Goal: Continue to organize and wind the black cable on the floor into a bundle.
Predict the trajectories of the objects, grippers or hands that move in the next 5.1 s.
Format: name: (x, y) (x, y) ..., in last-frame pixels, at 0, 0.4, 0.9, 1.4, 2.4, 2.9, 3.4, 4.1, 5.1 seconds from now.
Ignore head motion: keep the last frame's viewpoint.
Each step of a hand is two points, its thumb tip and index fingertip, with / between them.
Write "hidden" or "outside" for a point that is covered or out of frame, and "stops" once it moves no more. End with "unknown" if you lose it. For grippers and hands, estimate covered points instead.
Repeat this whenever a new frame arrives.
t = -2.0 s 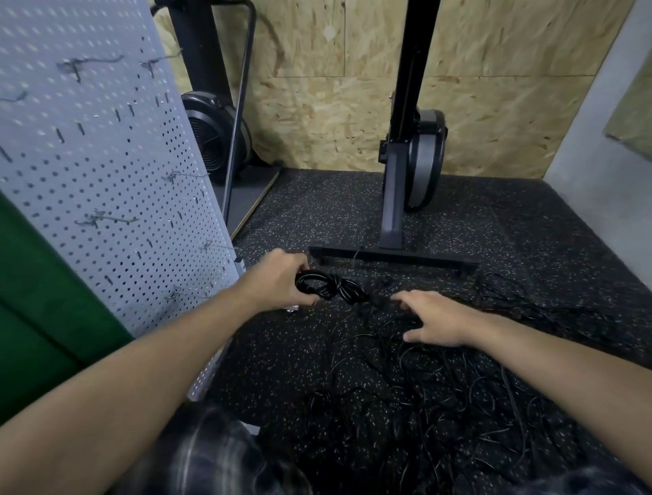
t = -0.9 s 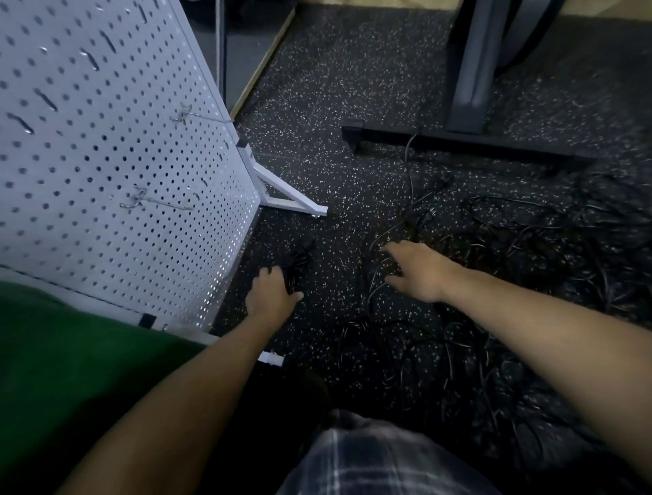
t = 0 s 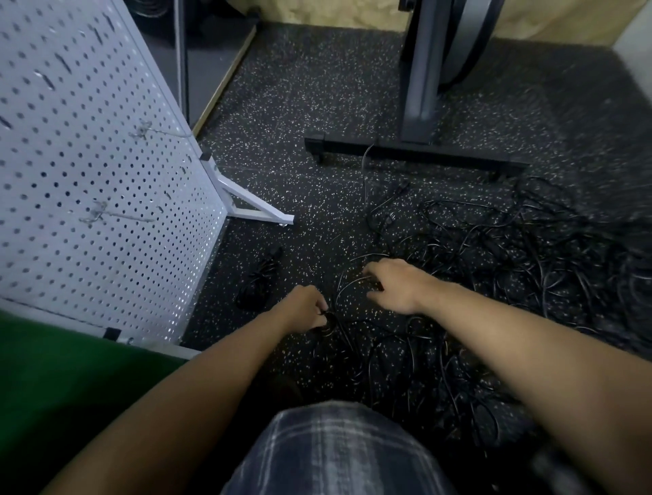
black power cable: (334, 325) (363, 276) (582, 102) outside (556, 126) (574, 140) (558, 146) (560, 162) (549, 137)
left hand: (324, 319)/(325, 310) (360, 267)/(367, 256) (549, 67)/(602, 41) (570, 9)/outside (553, 106)/(550, 84) (550, 128)/(559, 111) (547, 128)/(554, 113) (557, 144)/(567, 127) (501, 121)/(485, 117)
right hand: (368, 292)/(366, 268) (421, 260)/(413, 231) (542, 181)/(549, 92) outside (593, 106)/(583, 106) (609, 107)/(577, 91) (601, 120)/(568, 124) (593, 119)/(560, 138) outside/(604, 118)

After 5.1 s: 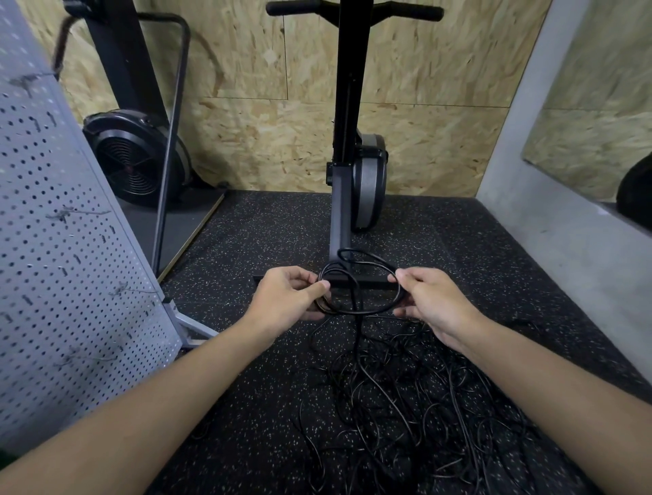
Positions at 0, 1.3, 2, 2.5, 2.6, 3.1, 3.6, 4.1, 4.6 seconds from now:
black power cable: (357, 290) (348, 277) (376, 282) (401, 261) (406, 264) (407, 296) (389, 298) (410, 330) (377, 330)
left hand: (327, 285)/(322, 282) (326, 279)/(331, 283) (350, 275)/(349, 275) (418, 343)/(414, 339) (433, 345)/(422, 336) (412, 308)/(408, 309) (354, 222)/(362, 223) (345, 286)/(336, 276) (382, 371)/(369, 378)
right hand: (399, 271)/(385, 277) (360, 339)/(365, 307) (391, 303)/(378, 312) (409, 269)/(392, 270) (416, 267)/(400, 268) (442, 266)/(426, 281) (389, 393)/(377, 356) (393, 328)/(386, 338) (362, 292)/(352, 306)

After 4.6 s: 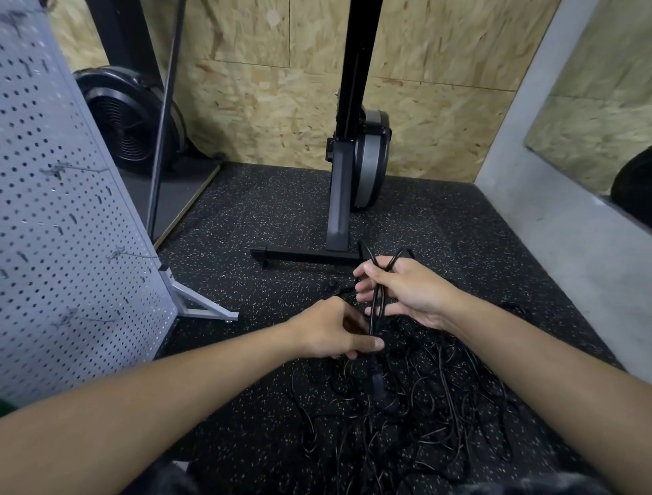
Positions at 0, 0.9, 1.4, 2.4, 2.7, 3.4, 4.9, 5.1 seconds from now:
black power cable: (379, 301) (357, 282) (362, 289) (357, 257) (357, 258) (418, 247) (371, 285) (370, 279)
left hand: (382, 340)/(369, 347) (344, 282)/(346, 282) (351, 283)/(331, 299) (323, 230)/(331, 232) (324, 229)/(333, 235) (355, 320)/(352, 321) (341, 276)/(345, 282) (340, 265)/(342, 272)
right hand: (365, 264)/(355, 278) (370, 289)/(371, 299) (376, 259)/(367, 280) (364, 259)/(348, 255) (364, 263)/(353, 274) (424, 229)/(407, 232) (391, 288)/(401, 308) (382, 286)/(386, 303)

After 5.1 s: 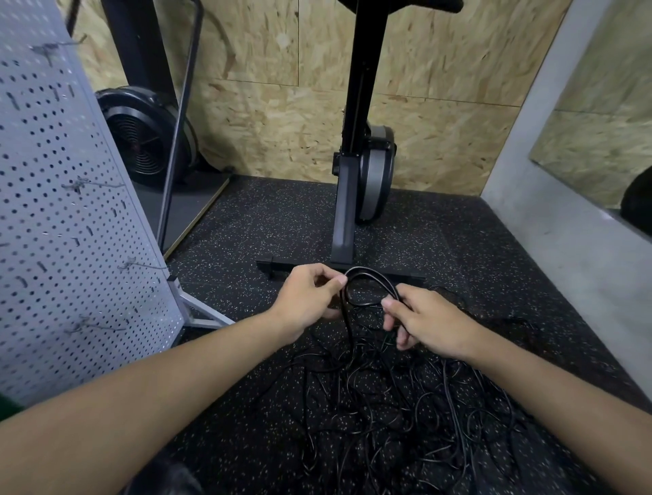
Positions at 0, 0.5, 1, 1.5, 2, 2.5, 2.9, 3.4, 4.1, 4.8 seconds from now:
black power cable: (371, 292) (364, 293) (399, 266) (394, 283) (364, 301) (367, 306) (375, 278) (367, 286) (402, 273) (392, 299)
left hand: (342, 277)/(343, 285) (333, 268)/(337, 269) (367, 330)/(374, 328) (380, 315)/(372, 308) (372, 301)/(365, 278) (364, 300)/(359, 291) (340, 272)/(348, 282) (338, 263)/(346, 269) (378, 339)/(382, 324) (389, 330)/(373, 316)
right hand: (382, 299)/(387, 316) (363, 306)/(353, 313) (392, 258)/(384, 273) (400, 291)/(399, 303) (368, 315)/(371, 311) (375, 316)/(384, 326) (380, 287)/(381, 300) (368, 298)/(356, 295) (393, 272)/(388, 286) (393, 303)/(404, 317)

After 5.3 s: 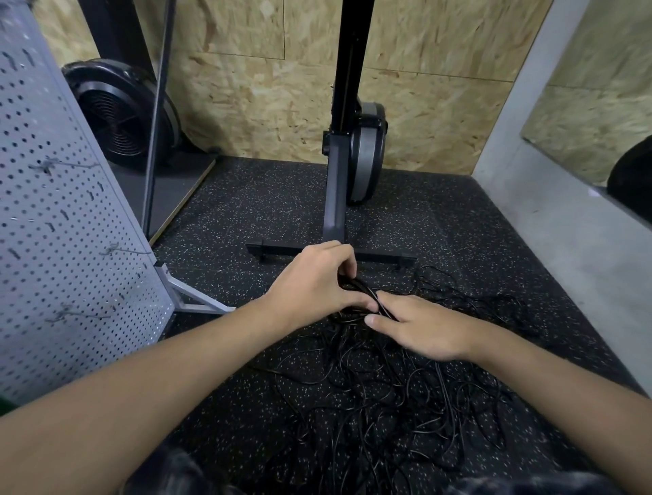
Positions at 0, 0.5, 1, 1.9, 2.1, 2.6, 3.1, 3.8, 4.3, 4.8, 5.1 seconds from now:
black power cable: (364, 301) (375, 277) (378, 269) (384, 255) (386, 255) (377, 265) (396, 251) (393, 273) (368, 297) (405, 263) (402, 266)
left hand: (378, 306)/(351, 278) (333, 273)/(338, 279) (342, 263)/(347, 271) (353, 284)/(353, 268) (347, 263)/(347, 262) (353, 265)/(344, 259) (376, 325)/(370, 321) (348, 305)/(365, 297) (366, 285)/(346, 274) (334, 286)/(336, 279) (342, 262)/(341, 266)
right hand: (361, 316)/(372, 320) (389, 287)/(399, 306) (380, 279)/(374, 285) (392, 264)/(385, 272) (392, 266)/(387, 277) (374, 282)/(369, 288) (387, 258)/(385, 267) (395, 284)/(406, 292) (374, 305)/(386, 318) (405, 265)/(403, 282) (395, 270)/(387, 284)

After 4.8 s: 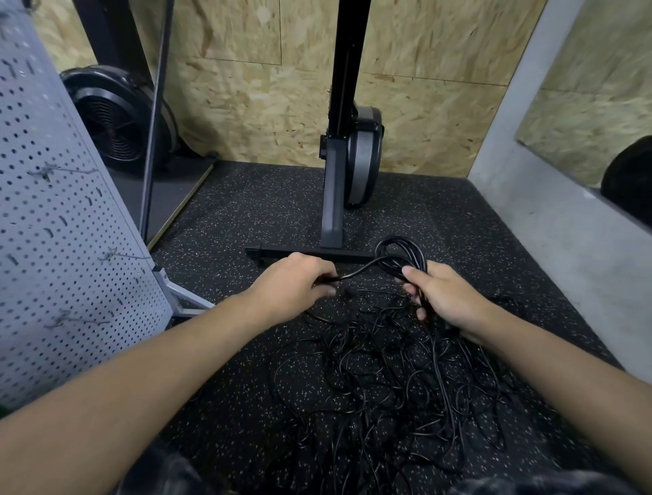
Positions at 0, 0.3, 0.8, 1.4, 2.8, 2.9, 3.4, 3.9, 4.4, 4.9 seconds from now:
black power cable: (403, 265) (400, 268) (389, 257) (379, 270) (415, 253) (415, 257) (383, 290) (368, 309) (360, 335) (364, 268)
left hand: (333, 288)/(335, 281) (341, 265)/(340, 268) (367, 276)/(354, 278) (360, 270)/(347, 276) (370, 319)/(364, 326) (367, 311)/(360, 317) (380, 290)/(359, 276) (378, 290)/(341, 273) (365, 281)/(365, 274) (343, 286)/(346, 302)
right hand: (403, 267)/(401, 284) (394, 272)/(386, 286) (380, 258)/(372, 275) (369, 277)/(364, 284) (401, 250)/(394, 257) (407, 262)/(408, 273) (367, 316)/(363, 281) (375, 318)/(391, 335) (369, 350)/(381, 352) (376, 292)/(373, 269)

